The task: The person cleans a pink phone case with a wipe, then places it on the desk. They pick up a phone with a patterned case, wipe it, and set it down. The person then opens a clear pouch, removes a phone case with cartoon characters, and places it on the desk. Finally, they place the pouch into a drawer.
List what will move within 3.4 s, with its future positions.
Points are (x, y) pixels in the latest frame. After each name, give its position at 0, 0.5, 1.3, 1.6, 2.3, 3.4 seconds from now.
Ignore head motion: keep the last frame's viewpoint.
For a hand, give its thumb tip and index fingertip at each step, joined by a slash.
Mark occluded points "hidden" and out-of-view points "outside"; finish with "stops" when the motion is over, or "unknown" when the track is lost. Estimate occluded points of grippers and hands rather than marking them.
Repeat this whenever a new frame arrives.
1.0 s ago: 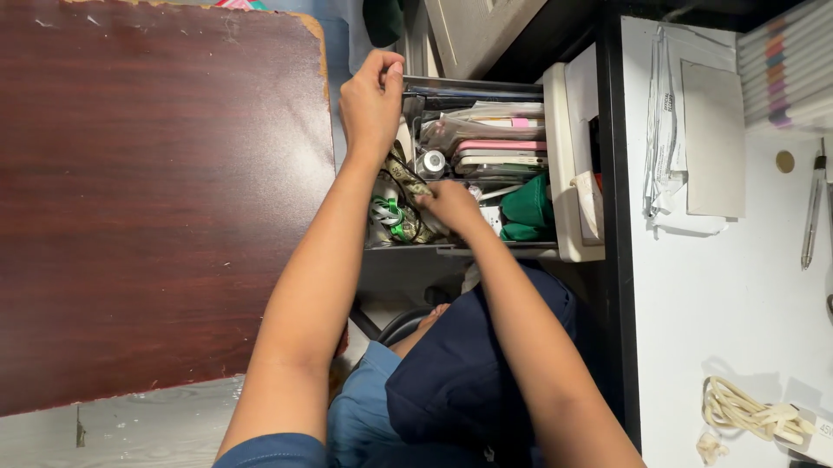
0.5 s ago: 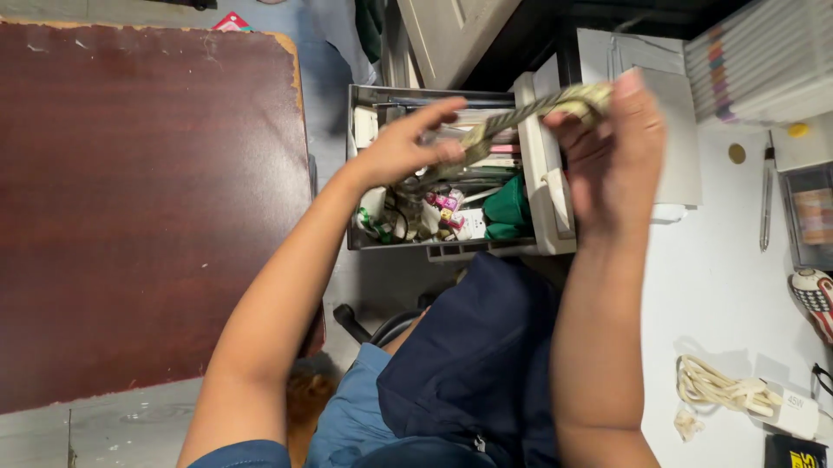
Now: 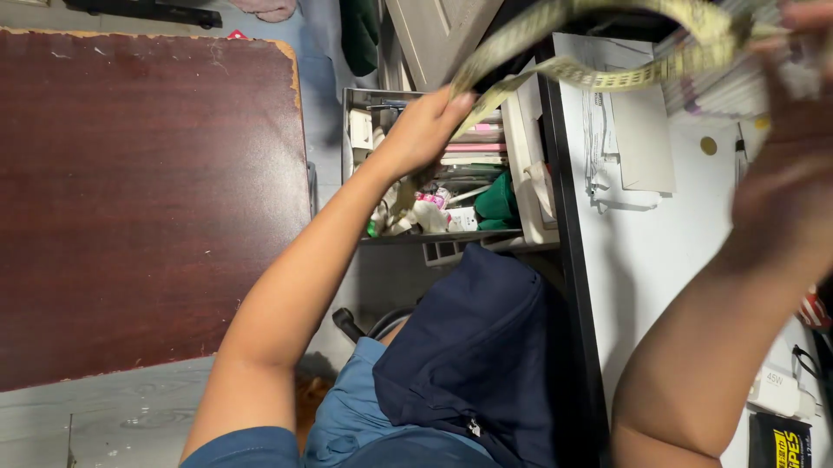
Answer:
yellow measuring tape: (612, 58) (577, 108) (693, 216) (653, 194) stops
green and white lanyard: (376, 221) hidden hidden (385, 145) (351, 102) (356, 94)
left hand: (472, 98)/(468, 105) (596, 68)/(589, 80) (379, 185)/(382, 183) (382, 126)/(385, 120) (340, 83)/(337, 72) (342, 70)/(339, 56)
right hand: (704, 130)/(783, 36) (635, 97)/(609, 97) (755, 151)/(761, 127) (514, 142)/(494, 127) (475, 205)/(479, 202) (368, 177)/(374, 152)

